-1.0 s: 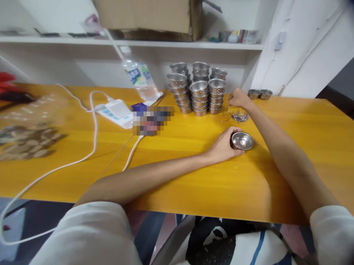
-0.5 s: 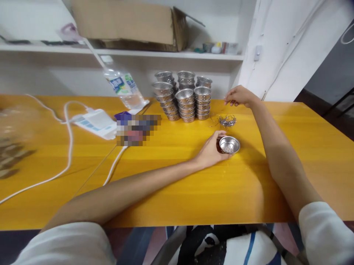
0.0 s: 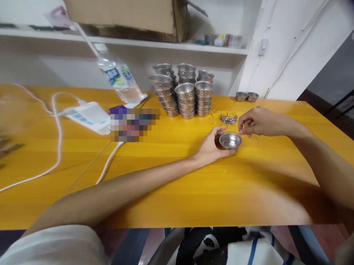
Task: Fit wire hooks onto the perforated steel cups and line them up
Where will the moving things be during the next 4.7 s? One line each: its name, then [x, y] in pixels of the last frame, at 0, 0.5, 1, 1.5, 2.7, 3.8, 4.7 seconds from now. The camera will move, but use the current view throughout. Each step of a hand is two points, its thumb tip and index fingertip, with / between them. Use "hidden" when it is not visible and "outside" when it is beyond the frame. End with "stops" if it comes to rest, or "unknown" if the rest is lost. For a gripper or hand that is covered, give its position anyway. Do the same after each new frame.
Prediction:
thin wire hook: [250, 136] [240, 137] [239, 136] [238, 137] [230, 130] stops
left hand: [236, 153]/[227, 130] [236, 153]/[228, 130] [235, 154]/[230, 136] [235, 153]/[227, 134] [234, 147]/[228, 133] [236, 150]/[228, 133] [237, 150]/[234, 137]
right hand: [242, 132]/[241, 135] [237, 134]/[233, 137] [237, 132]/[234, 135] [237, 133]/[233, 137] [227, 123]/[227, 129] [230, 131]/[228, 131] [234, 127]/[234, 132]

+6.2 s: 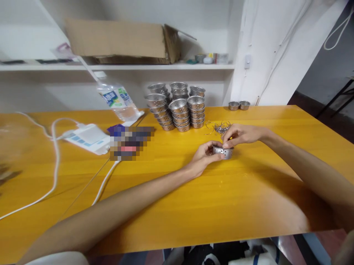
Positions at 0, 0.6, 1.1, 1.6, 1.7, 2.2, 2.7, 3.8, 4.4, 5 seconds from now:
perforated steel cup: [223, 152] [219, 151] [220, 152] [224, 153] [221, 149] [234, 128] [259, 106] [255, 107] stops
perforated steel cup: [178, 106] [178, 106] [178, 106] [178, 106] [178, 106] [178, 106] [178, 106] [180, 105] [215, 129] [225, 170]
left hand: [227, 156]/[222, 147] [224, 158]/[218, 148] [226, 158]/[219, 148] [228, 163]/[219, 144] [227, 161]/[216, 141] [225, 161]/[220, 136] [220, 159]/[221, 141] [188, 105]/[180, 105] [214, 140]/[209, 139] [226, 189]/[217, 173]
right hand: [225, 150]/[226, 154] [222, 150]/[226, 153] [223, 151]/[227, 153] [219, 154]/[220, 145] [223, 154]/[221, 140] [235, 130]/[234, 125] [260, 101]/[262, 103] [264, 100]/[262, 95] [205, 128]/[203, 129] [217, 110]/[213, 111]

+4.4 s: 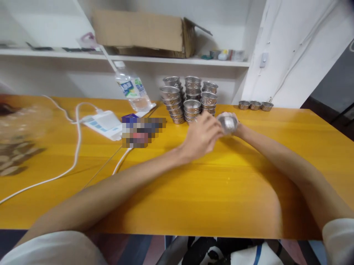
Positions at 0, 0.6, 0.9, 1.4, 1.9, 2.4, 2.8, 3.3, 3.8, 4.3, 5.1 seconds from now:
perforated steel cup: [227, 124] [233, 166] [234, 164] [234, 164] [235, 163] [235, 162] [229, 163] [234, 163] [235, 165] [234, 165] [233, 169]
thin wire hook: hidden [224, 107] [241, 125] [238, 154] [243, 152] [246, 154] [246, 154] [244, 156] [241, 159] [238, 157] [232, 162]
left hand: [224, 135]/[219, 134] [233, 184]/[224, 168] [235, 181]/[232, 151] [233, 181]/[234, 147] [235, 180]/[233, 149] [237, 179]/[233, 150] [236, 176]/[231, 153] [234, 179]/[232, 148] [227, 176]/[231, 149] [227, 176]/[231, 151] [225, 178]/[232, 153]
right hand: [214, 124]/[211, 125] [227, 106]/[223, 107] [244, 123]/[238, 125] [235, 154]/[234, 159] [240, 149]/[242, 155] [244, 151]/[241, 157] [238, 153]/[238, 157] [239, 151]/[237, 155] [236, 154]/[232, 157] [236, 154]/[232, 158] [228, 161]/[225, 165]

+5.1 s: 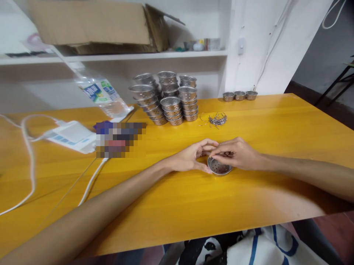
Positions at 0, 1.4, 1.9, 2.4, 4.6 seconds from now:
perforated steel cup: [219, 165] [209, 155] [207, 153] [203, 156] [266, 96]
thin wire hook: [218, 158] [214, 147] [214, 144] [213, 149] hidden
left hand: [212, 175]/[219, 148] [211, 160]/[216, 149] [212, 150]/[213, 147] [215, 165]/[212, 149] [204, 149]/[208, 137]
right hand: [213, 158]/[212, 161] [215, 149]/[220, 152] [215, 144]/[223, 149] [211, 153]/[223, 157] [268, 98]/[271, 92]

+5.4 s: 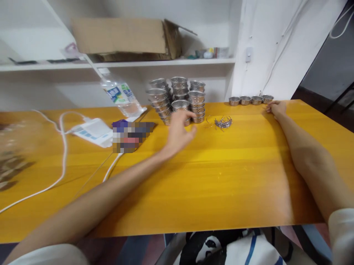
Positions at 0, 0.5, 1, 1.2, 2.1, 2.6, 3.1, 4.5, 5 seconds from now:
perforated steel cup: [157, 95] [156, 93] [216, 133] [225, 167] [223, 157] [218, 151] [213, 146] [207, 145] [207, 146]
thin wire hook: hidden hidden hidden [212, 124] [218, 146] [214, 141] [213, 136] [208, 142] [207, 143]
left hand: [190, 124]/[192, 115] [166, 96]/[152, 96] [205, 146]/[203, 139] [223, 180]/[216, 166] [217, 167]/[221, 147] [217, 159]/[212, 143] [217, 156]/[216, 139] [212, 159]/[211, 144] [211, 157]/[212, 145]

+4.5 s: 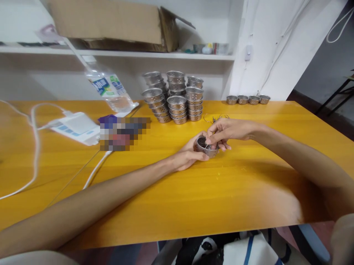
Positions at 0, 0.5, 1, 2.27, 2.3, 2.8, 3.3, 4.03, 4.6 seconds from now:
perforated steel cup: [207, 146] [207, 147] [206, 147] [228, 109] [236, 101] [262, 102] [278, 102] stops
perforated steel cup: [194, 93] [194, 93] [194, 93] [194, 93] [194, 93] [194, 93] [194, 93] [195, 95] [209, 96]
left hand: [211, 160]/[210, 145] [211, 159]/[211, 146] [210, 158]/[210, 143] [215, 151]/[211, 129] [215, 152]/[211, 130] [214, 151]/[212, 136] [214, 151]/[213, 137] [196, 103]/[194, 99] [208, 109]/[207, 109]
right hand: [206, 148]/[213, 148] [204, 149]/[210, 147] [204, 147]/[211, 146] [232, 107]/[234, 103] [240, 99]/[243, 97] unknown

